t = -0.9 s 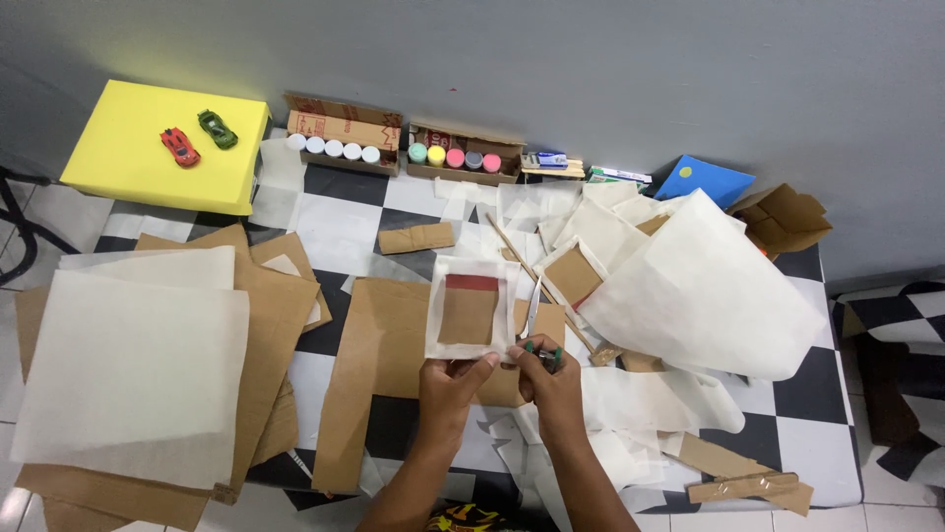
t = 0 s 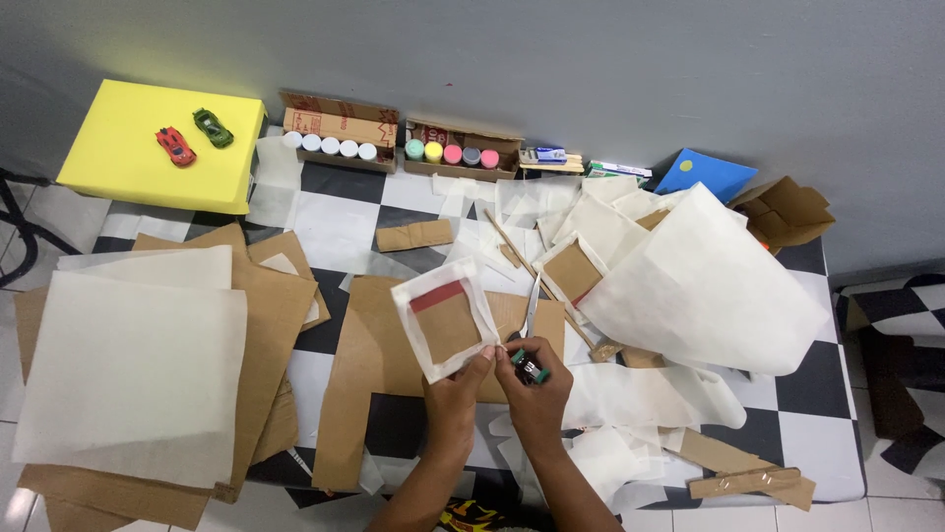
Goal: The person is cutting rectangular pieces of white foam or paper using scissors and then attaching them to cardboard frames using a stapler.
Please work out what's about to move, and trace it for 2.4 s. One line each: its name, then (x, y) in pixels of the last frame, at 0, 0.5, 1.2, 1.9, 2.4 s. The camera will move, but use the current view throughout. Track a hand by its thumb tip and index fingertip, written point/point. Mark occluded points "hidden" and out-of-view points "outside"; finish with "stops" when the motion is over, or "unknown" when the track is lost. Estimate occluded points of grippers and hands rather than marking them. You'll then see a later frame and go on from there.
cardboard piece wrapped in white paper: (446, 321) (435, 318) (437, 313) (462, 316) (470, 312)
small green stapler: (529, 368) (507, 381) (525, 349) (513, 375) (512, 393)
left hand: (488, 359)/(468, 334) (477, 352)/(462, 327) (480, 358)/(461, 331) (472, 355)/(469, 353) (486, 362)/(494, 369)
right hand: (496, 356)/(505, 352) (490, 375)/(490, 346) (497, 364)/(504, 335) (498, 358)/(507, 350) (493, 375)/(500, 358)

